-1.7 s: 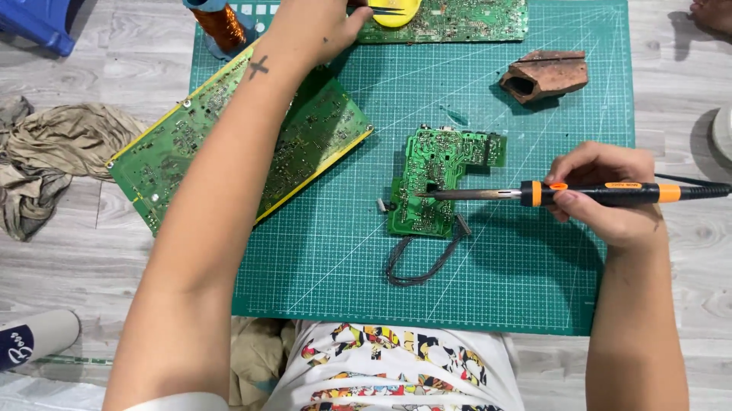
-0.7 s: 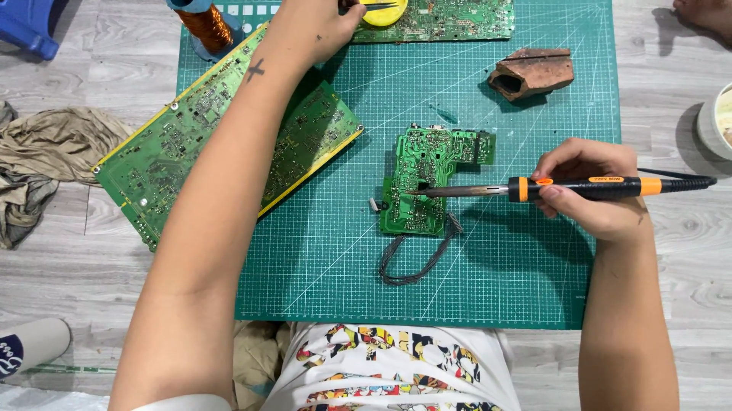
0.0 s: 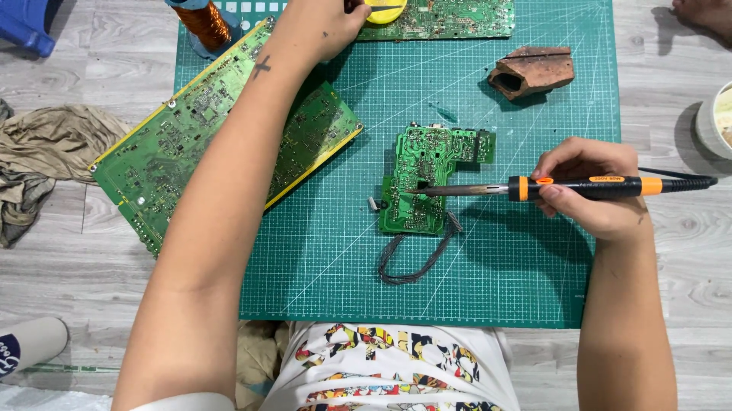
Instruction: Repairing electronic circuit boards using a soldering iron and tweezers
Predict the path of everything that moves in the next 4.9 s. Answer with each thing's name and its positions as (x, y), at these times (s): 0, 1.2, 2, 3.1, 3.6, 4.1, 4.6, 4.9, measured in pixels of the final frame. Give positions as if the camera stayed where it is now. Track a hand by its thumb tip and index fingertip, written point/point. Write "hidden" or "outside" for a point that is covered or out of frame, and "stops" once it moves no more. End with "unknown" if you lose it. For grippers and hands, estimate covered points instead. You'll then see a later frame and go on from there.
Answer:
black and orange soldering iron: (558, 188) (557, 183) (544, 186) stops
metal tweezers: (375, 8) (366, 179) (365, 179) (363, 179) (363, 180) (364, 180) (362, 178) (359, 170)
left hand: (362, 10)/(352, 16) (355, 179)/(350, 173) (356, 181)/(349, 175) (356, 182)/(346, 176) (354, 182)/(346, 176) (355, 182)/(345, 176) (353, 179)/(347, 173) (350, 171)/(340, 164)
right hand: (542, 193)/(545, 178) (576, 177)/(564, 167) (557, 177)/(549, 167) stops

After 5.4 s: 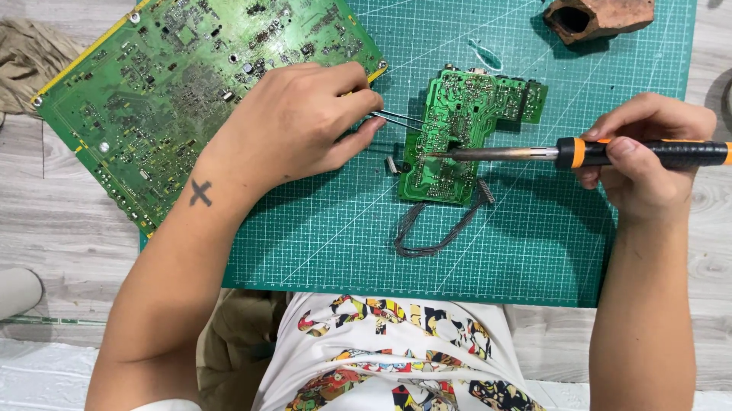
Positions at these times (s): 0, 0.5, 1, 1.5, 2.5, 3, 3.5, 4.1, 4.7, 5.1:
metal tweezers: (382, 114) (380, 112) (380, 112) (380, 111) (380, 111) (379, 112) (379, 112) (379, 113) (373, 131) (375, 133)
left hand: (372, 115)/(361, 107) (371, 112)/(363, 101) (371, 111)/(360, 103) (371, 111)/(360, 103) (371, 111)/(357, 103) (371, 111)/(360, 104) (368, 112)/(357, 104) (368, 111)/(357, 107) (358, 129)/(348, 121) (357, 131)/(346, 123)
right hand: (613, 141)/(601, 128) (610, 143)/(598, 132) (610, 141)/(597, 129) (611, 133)/(598, 125) (612, 134)/(599, 126) (612, 135)/(599, 127) (610, 145)/(596, 133) (611, 137)/(596, 129) (599, 155)/(595, 134) (592, 164)/(594, 139)

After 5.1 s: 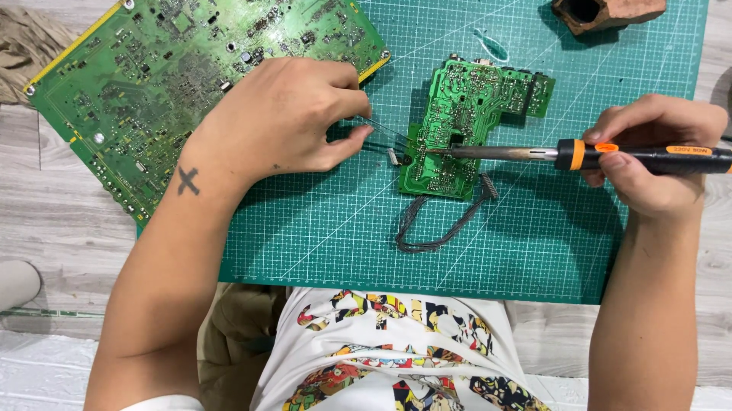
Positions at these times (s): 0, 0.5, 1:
right hand: (601, 159)/(603, 132) (598, 140)/(603, 128) (591, 161)/(595, 135)

